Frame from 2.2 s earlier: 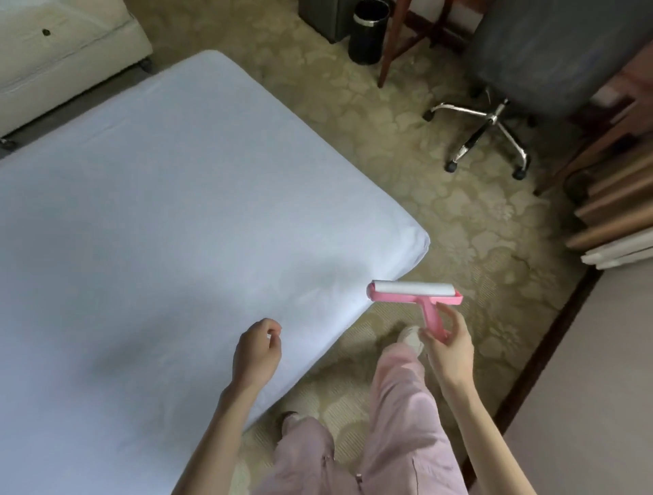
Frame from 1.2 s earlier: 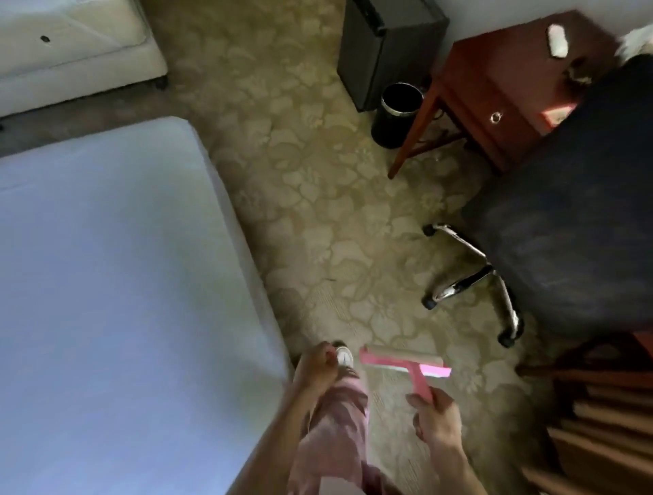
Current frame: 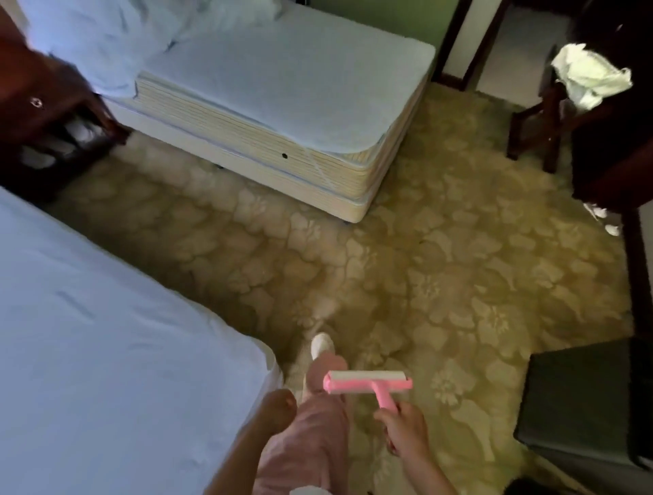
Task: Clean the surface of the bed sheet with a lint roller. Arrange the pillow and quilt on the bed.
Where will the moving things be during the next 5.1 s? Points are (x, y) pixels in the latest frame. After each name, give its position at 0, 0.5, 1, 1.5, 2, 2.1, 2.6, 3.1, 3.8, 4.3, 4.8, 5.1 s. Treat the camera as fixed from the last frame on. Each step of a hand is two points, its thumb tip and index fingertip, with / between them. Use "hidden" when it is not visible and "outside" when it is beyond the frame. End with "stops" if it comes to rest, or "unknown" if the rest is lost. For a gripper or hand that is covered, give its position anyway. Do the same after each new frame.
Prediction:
pink lint roller: (373, 386) (286, 152) (158, 27) (66, 30) outside outside outside (8, 55) outside hidden hidden hidden
left hand: (294, 398)/(298, 405) (252, 215)/(257, 219) (136, 102)/(140, 103) (35, 66)/(43, 65) outside outside outside outside outside outside outside outside
right hand: (376, 409)/(380, 415) (293, 180)/(297, 179) (172, 55)/(174, 53) (84, 48)/(85, 46) outside/(5, 18) outside/(1, 18) (2, 51)/(11, 54) (21, 66)/(30, 66) outside outside outside outside

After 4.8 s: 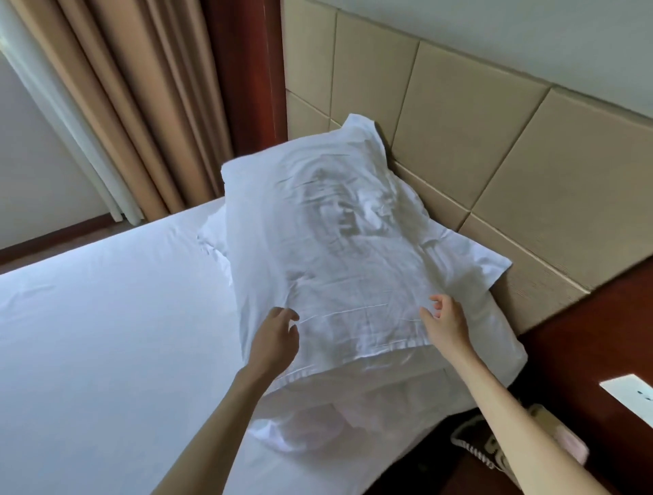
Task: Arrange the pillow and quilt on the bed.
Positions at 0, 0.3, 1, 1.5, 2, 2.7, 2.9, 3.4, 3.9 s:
white pillow: (326, 255) (326, 255) (360, 241) (352, 245) (326, 257) outside outside outside outside
white pillow: (464, 265) (464, 265) (464, 265) (242, 258) (217, 250) outside outside hidden hidden
left hand: (292, 322)/(297, 316) (305, 312)/(305, 283) (305, 242)/(303, 271) (303, 252)/(298, 269) (246, 273)/(252, 275) outside outside unknown
right hand: (422, 307)/(432, 297) (417, 283)/(431, 275) (416, 183)/(422, 192) (395, 211)/(405, 218) (375, 213)/(377, 227) (80, 419)/(84, 437) outside outside outside

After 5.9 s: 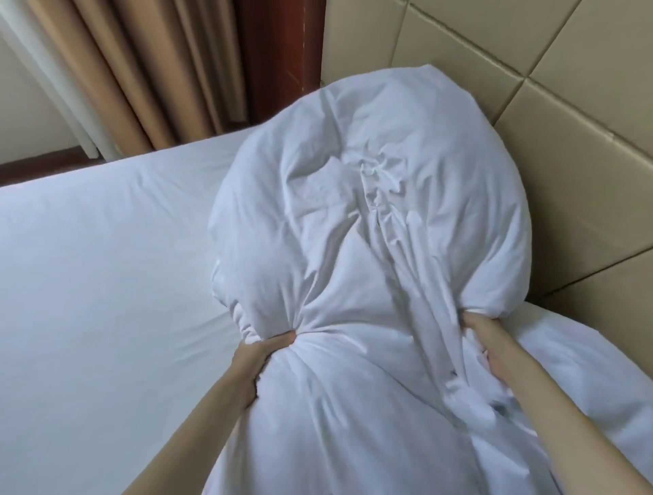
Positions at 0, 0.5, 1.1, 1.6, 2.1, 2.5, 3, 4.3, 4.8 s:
white quilt: (372, 286) (180, 473) outside outside stops

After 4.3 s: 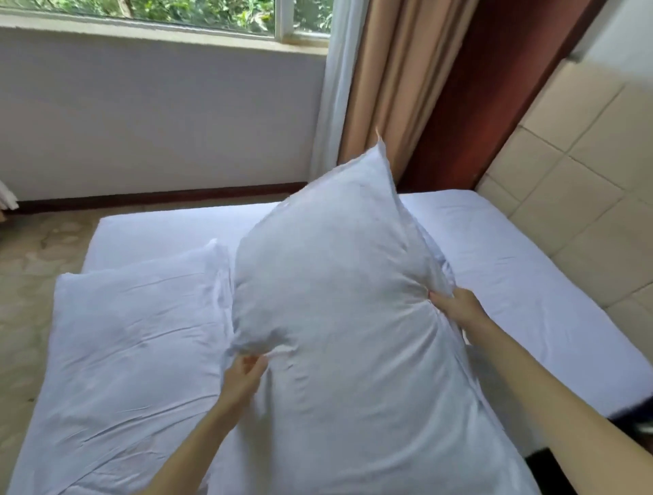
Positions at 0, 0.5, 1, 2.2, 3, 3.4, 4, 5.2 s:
white pillow: (352, 332) (370, 345) (468, 315) (573, 278) stops
white pillow: (133, 367) (133, 367) (133, 367) (133, 367) (133, 367) (133, 367) (133, 367) (179, 361)
left hand: (273, 349)/(263, 362) (396, 333)/(374, 337) (523, 238)/(522, 227) (606, 285)/(605, 282) (514, 315)/(523, 316) outside outside (98, 387)/(107, 400)
right hand: (428, 292)/(428, 292) (433, 340)/(433, 341) (551, 250)/(549, 259) (652, 277)/outside (580, 294)/(579, 296) (428, 400)/(411, 386) (295, 368)/(288, 360) (135, 381)/(143, 377)

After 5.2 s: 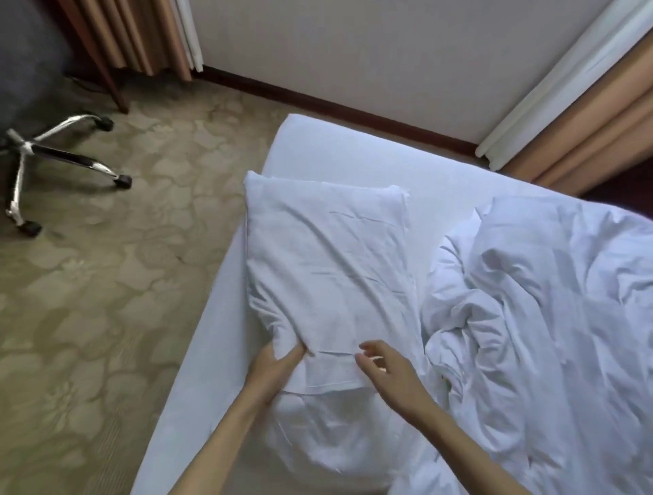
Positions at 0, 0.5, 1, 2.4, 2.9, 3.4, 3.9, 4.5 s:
white pillow: (332, 306) (395, 294) (567, 362) outside outside stops
white quilt: (546, 342) (546, 342) (546, 342) (546, 342) (546, 342) (546, 342) (546, 342) (569, 392)
left hand: (312, 336)/(298, 340) (441, 399)/(438, 394) (646, 413)/(566, 388) outside outside outside outside/(631, 470) outside/(642, 434)
right hand: (355, 353)/(355, 346) (475, 288)/(475, 287) outside outside outside outside outside outside

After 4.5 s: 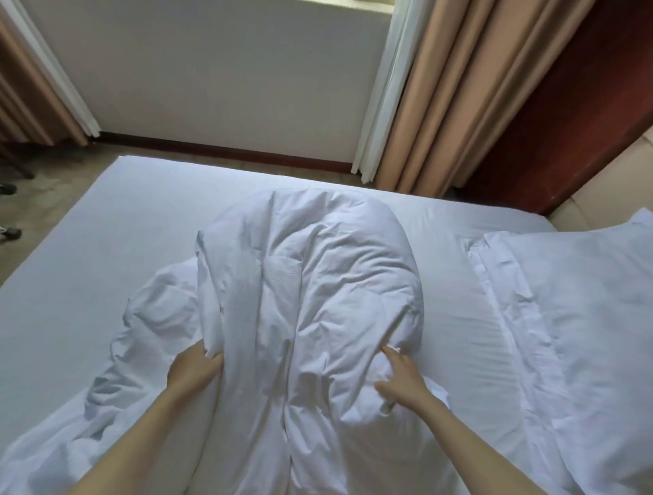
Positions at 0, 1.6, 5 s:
white quilt: (291, 347) (288, 364) hidden
left hand: (226, 351)/(222, 348) (130, 463)/(91, 448) unknown
right hand: (374, 382)/(383, 345) (349, 316)/(354, 303) unknown

